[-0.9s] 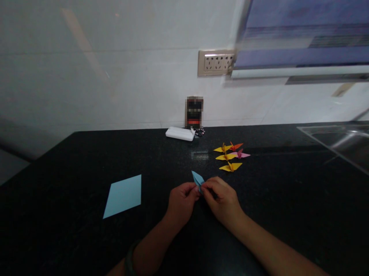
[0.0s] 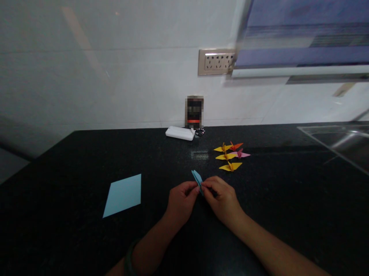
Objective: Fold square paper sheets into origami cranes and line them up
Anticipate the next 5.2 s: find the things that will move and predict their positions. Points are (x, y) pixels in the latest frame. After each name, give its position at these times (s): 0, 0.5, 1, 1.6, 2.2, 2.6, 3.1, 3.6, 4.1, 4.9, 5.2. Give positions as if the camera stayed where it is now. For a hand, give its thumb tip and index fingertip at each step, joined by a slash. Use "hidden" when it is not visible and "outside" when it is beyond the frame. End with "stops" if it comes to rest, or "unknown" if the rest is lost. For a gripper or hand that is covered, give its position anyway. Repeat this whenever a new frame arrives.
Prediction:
light blue folded paper crane: (198, 181) (201, 184) (200, 184) (201, 185) (200, 188) (200, 188) (199, 187) (201, 187) (205, 183) (202, 182) (201, 185)

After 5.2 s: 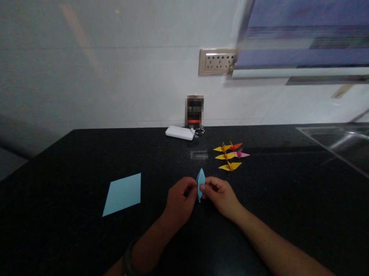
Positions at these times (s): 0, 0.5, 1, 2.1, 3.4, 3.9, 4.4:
left hand: (195, 188)/(198, 188) (198, 186)/(199, 186) (203, 188)/(200, 187) (204, 190)/(200, 190) (200, 188)/(197, 190) stops
right hand: (200, 186)/(199, 188) (203, 183)/(200, 188) (202, 184)/(202, 187) (201, 189)/(200, 193) (197, 193)/(199, 200) (195, 196)/(200, 203) (195, 194)/(197, 206)

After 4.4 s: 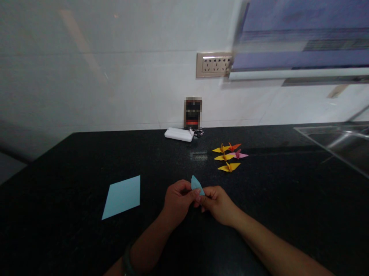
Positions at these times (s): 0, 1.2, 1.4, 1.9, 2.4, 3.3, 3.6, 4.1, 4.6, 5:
light blue folded paper crane: (197, 187) (200, 196) (202, 193) (202, 197) (199, 190) (201, 190) (199, 187) stops
left hand: (200, 189)/(196, 196) (203, 194)/(200, 199) (203, 194)/(203, 200) (205, 196)/(205, 204) (202, 191)/(203, 196) (204, 194)/(206, 198) (202, 190)/(204, 196) (197, 186)/(202, 191) (198, 186)/(199, 193) (200, 189)/(199, 196)
right hand: (194, 196)/(196, 207) (197, 192)/(204, 195) (198, 189)/(204, 193) (205, 178)/(205, 192) (200, 186)/(204, 181) (201, 185)/(203, 186) (202, 192)/(196, 191) (205, 195)/(195, 194) (200, 184)/(200, 189) (201, 184)/(202, 191)

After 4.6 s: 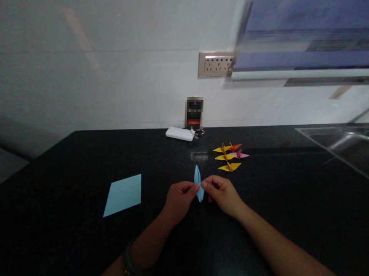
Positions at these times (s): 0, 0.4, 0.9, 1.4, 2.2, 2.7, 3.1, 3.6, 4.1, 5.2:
light blue folded paper crane: (198, 184) (200, 184) (203, 192) (205, 192) (200, 188) (199, 191) (200, 192) (199, 188) (198, 189) (201, 185)
left hand: (200, 185)/(201, 192) (201, 188)/(201, 195) (204, 193)/(205, 197) (207, 196)/(210, 200) (199, 185)/(194, 183) (200, 186)/(198, 190) (201, 185)/(200, 190) (198, 182)/(200, 187) (198, 184)/(199, 189) (197, 186)/(201, 189)
right hand: (202, 183)/(202, 188) (203, 183)/(204, 190) (201, 185)/(203, 189) (203, 182)/(207, 191) (200, 187)/(195, 184) (199, 187)/(200, 192) (201, 187)/(207, 199) (205, 183)/(204, 191) (201, 189)/(202, 191) (204, 189)/(198, 179)

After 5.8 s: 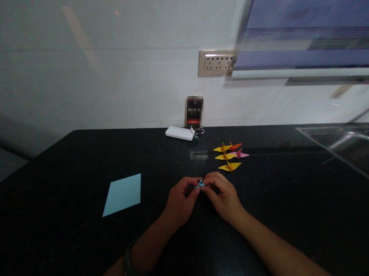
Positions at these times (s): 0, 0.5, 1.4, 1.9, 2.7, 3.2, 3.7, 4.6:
light blue folded paper crane: (201, 185) (200, 188) (200, 189) (200, 189) (199, 192) (199, 194) (198, 190) (199, 182)
left hand: (198, 189)/(199, 187) (199, 189)/(200, 186) (198, 187)/(199, 189) (197, 187)/(200, 192) (197, 184)/(195, 191) (197, 186)/(195, 196) (196, 182)/(196, 192) (197, 181)/(195, 183)
right hand: (205, 187)/(202, 186) (203, 186)/(202, 186) (202, 187)/(201, 187) (196, 194)/(195, 195) (197, 191)/(203, 202) (196, 192)/(203, 206) (200, 188)/(204, 203) (207, 179)/(209, 179)

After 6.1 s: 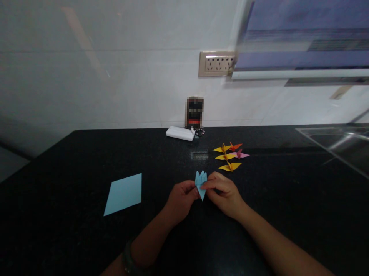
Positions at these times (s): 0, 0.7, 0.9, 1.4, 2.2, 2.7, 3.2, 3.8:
light blue folded paper crane: (201, 184) (199, 181) (200, 181) (205, 188) (206, 192) (198, 183) (200, 188) (197, 196)
left hand: (203, 189)/(205, 191) (201, 185)/(202, 189) (201, 186)/(202, 190) (202, 190)/(205, 193) (207, 195)/(209, 190) (200, 185)/(200, 187) stops
right hand: (207, 188)/(200, 190) (204, 185)/(204, 180) (202, 185)/(202, 187) (209, 177)/(206, 185) (202, 184)/(203, 192) (200, 186)/(203, 191) (204, 181)/(205, 184) (203, 190)/(205, 190)

